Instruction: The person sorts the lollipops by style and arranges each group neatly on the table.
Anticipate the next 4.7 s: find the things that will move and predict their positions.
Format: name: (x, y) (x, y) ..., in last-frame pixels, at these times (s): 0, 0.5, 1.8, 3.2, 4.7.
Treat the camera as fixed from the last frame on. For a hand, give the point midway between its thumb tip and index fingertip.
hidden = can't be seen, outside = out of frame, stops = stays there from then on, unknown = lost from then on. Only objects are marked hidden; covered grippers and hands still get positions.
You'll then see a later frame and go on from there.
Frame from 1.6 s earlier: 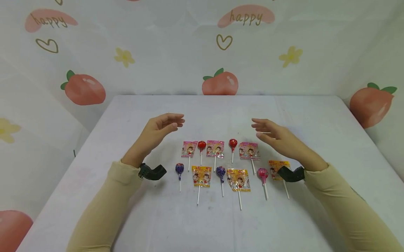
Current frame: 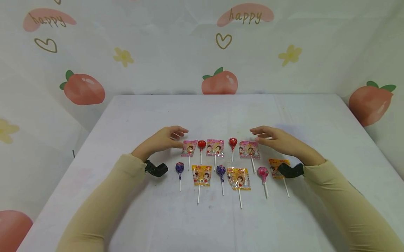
pink flat-wrapped lollipop: (189, 149) (189, 149) (189, 149) (189, 149) (187, 139)
right hand: (252, 136) (250, 139) (247, 146) (246, 149) (245, 149)

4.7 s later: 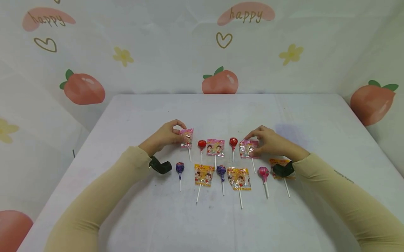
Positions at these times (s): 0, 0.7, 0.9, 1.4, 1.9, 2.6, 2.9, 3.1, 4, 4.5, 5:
pink flat-wrapped lollipop: (187, 139) (186, 121) (186, 114) (193, 112) (194, 118) (194, 123) (195, 122) stops
left hand: (184, 135) (183, 114) (184, 106) (188, 105) (190, 112) (190, 117) (191, 118) stops

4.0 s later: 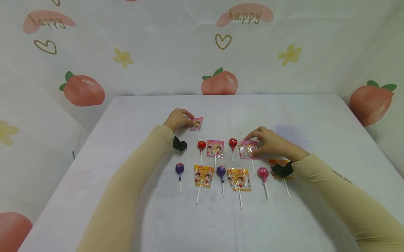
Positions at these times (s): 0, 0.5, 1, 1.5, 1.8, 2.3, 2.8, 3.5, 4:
pink flat-wrapped lollipop: (249, 150) (249, 150) (249, 150) (250, 147) (252, 139) (245, 122) (230, 113) (213, 114) (211, 118)
right hand: (246, 149) (245, 149) (245, 149) (247, 144) (249, 135) (243, 116) (229, 107) (213, 109) (212, 112)

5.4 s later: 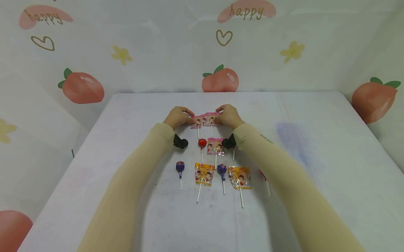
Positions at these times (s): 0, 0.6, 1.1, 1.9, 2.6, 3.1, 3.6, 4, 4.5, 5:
right hand: (213, 116) (212, 116) (212, 116) (212, 108) (216, 122) (216, 136) (214, 143) (214, 144) (216, 143) (215, 137)

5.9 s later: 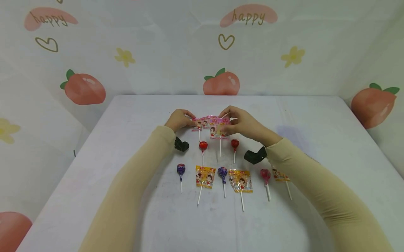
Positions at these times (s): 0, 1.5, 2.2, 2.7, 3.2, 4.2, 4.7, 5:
pink flat-wrapped lollipop: (220, 130) (230, 115) (228, 121) stops
right hand: (218, 124) (230, 109) (228, 115) (229, 116) stops

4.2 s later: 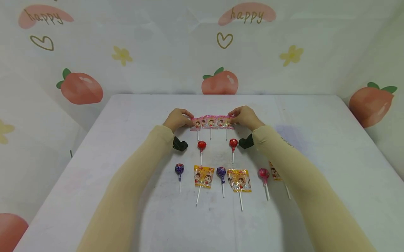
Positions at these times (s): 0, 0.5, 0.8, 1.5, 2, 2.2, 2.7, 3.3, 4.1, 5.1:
right hand: (228, 118) (228, 118) (229, 116) (225, 107) (214, 123) (211, 131) (206, 154) (201, 169) (201, 175) (202, 175)

